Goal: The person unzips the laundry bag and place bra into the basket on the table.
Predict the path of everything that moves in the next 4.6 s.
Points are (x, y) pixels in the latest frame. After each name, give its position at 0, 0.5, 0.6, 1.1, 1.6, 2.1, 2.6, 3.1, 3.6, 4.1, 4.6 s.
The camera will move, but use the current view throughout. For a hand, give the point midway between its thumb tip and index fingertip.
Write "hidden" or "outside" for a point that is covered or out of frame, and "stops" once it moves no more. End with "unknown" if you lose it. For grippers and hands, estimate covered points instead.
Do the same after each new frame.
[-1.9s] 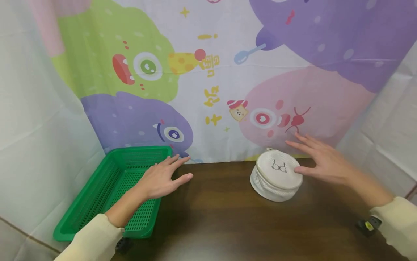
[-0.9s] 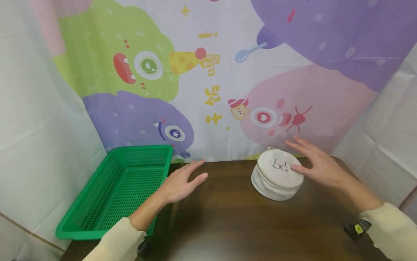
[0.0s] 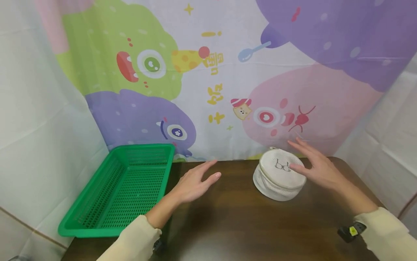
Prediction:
left hand: (217, 165) (224, 162) (226, 162) (230, 159) unknown
right hand: (282, 153) (282, 152) (281, 152) (281, 152) (282, 151) (282, 152) (282, 153) (284, 153) (284, 155) (284, 160) (284, 161)

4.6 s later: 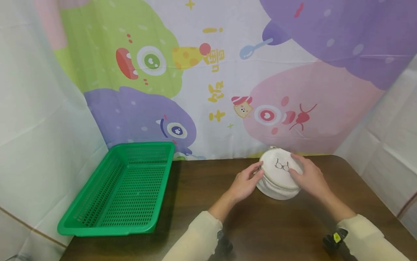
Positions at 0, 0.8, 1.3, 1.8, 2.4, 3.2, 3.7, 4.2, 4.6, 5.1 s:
round white mesh laundry bag: (280, 173) (276, 176) (274, 178) (269, 180) (265, 182) (260, 186) (256, 189) (251, 192) (249, 194) (248, 195)
left hand: (259, 164) (254, 167) (252, 168) (249, 172) (243, 176) (239, 180) (235, 184) (231, 187) (227, 189) (224, 188)
right hand: (284, 160) (282, 161) (280, 162) (276, 165) (272, 167) (267, 170) (263, 173) (259, 176) stops

